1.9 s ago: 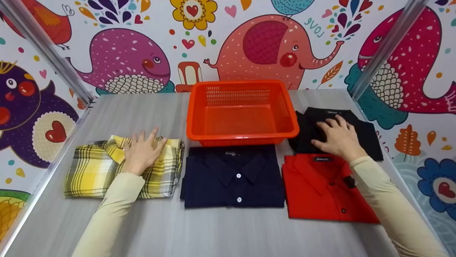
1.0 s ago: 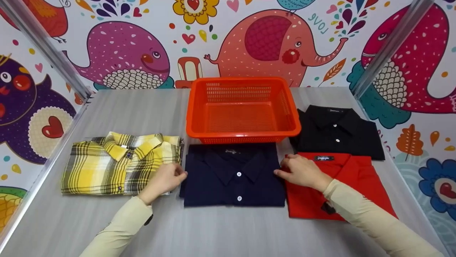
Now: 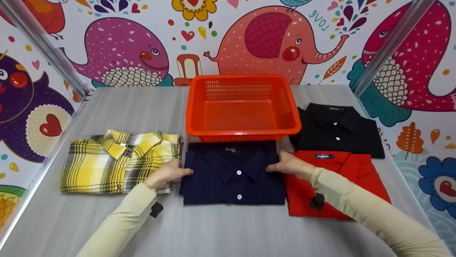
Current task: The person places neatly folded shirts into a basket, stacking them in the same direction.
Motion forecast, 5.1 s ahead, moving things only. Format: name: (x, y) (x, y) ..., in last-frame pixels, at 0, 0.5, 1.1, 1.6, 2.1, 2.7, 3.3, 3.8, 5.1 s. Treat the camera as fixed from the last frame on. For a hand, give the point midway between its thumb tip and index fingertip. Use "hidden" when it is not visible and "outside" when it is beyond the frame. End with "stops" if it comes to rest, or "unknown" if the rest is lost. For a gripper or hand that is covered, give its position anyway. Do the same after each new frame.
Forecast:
navy blue folded shirt: (234, 174) (233, 174) (233, 177) (237, 180) (239, 178) (240, 171) (247, 151) (248, 133) (247, 94)
left hand: (187, 175) (190, 172) (188, 172) (189, 175) (196, 177) (196, 174) (202, 151) (202, 135) (203, 91)
right hand: (269, 168) (267, 165) (272, 163) (271, 167) (279, 165) (281, 161) (289, 145) (290, 128) (285, 81)

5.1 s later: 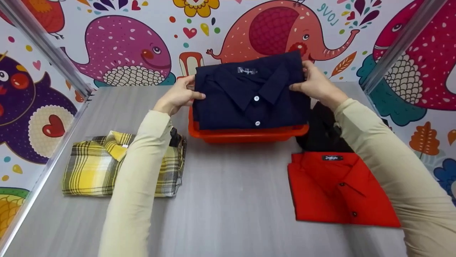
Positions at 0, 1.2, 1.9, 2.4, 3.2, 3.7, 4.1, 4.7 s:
navy blue folded shirt: (252, 94) (249, 104) (243, 114) stops
left hand: (206, 91) (206, 93) (191, 99) (181, 108) (175, 136) (169, 141) (174, 143) (196, 153)
right hand: (291, 80) (283, 87) (284, 91) (289, 96) (288, 117) (302, 127) (314, 135) (333, 143)

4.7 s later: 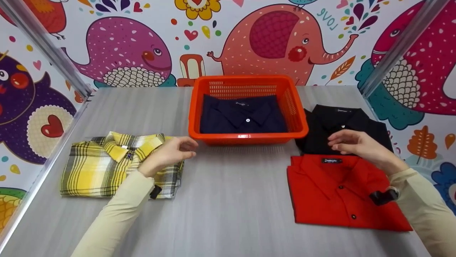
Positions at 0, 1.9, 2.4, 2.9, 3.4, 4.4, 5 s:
red folded shirt: (344, 191) (344, 191) (347, 191) (344, 192) (336, 193) (311, 187) (295, 184)
left hand: (196, 155) (296, 195) (300, 191) (300, 186) (291, 181) (268, 178) (253, 180)
right hand: (332, 146) (393, 181) (388, 187) unknown

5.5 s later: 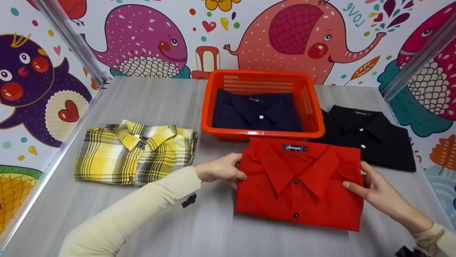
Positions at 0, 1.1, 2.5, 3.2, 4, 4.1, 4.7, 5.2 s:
red folded shirt: (300, 183) (280, 141) (270, 93) (264, 100) (258, 110) stops
left hand: (249, 176) (232, 135) (230, 88) (225, 92) (208, 94) (204, 95) (189, 109) (168, 121)
right hand: (343, 175) (325, 137) (310, 79) (307, 82) (308, 90) (308, 93) (285, 109) (259, 130)

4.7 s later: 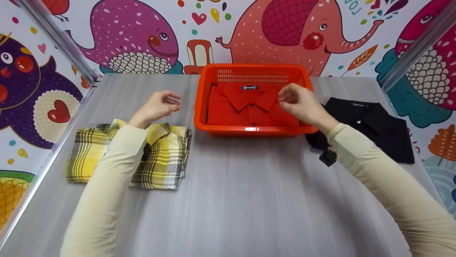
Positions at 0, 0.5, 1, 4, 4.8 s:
yellow plaid folded shirt: (130, 156) (130, 156) (130, 156) (140, 167) (178, 172)
left hand: (180, 107) (159, 119) (107, 124) (98, 161) (125, 174)
right hand: (280, 103) (253, 126) (239, 149) (190, 157) (231, 157)

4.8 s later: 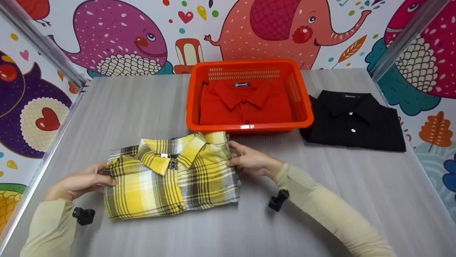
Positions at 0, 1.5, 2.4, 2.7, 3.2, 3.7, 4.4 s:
yellow plaid folded shirt: (172, 176) (242, 172) (249, 113) (250, 94) (251, 84) (247, 99) (247, 101)
left hand: (120, 180) (183, 171) (190, 108) (194, 89) (198, 79) (196, 89) (173, 108)
right hand: (225, 156) (303, 159) (309, 106) (308, 83) (302, 70) (300, 83) (317, 102)

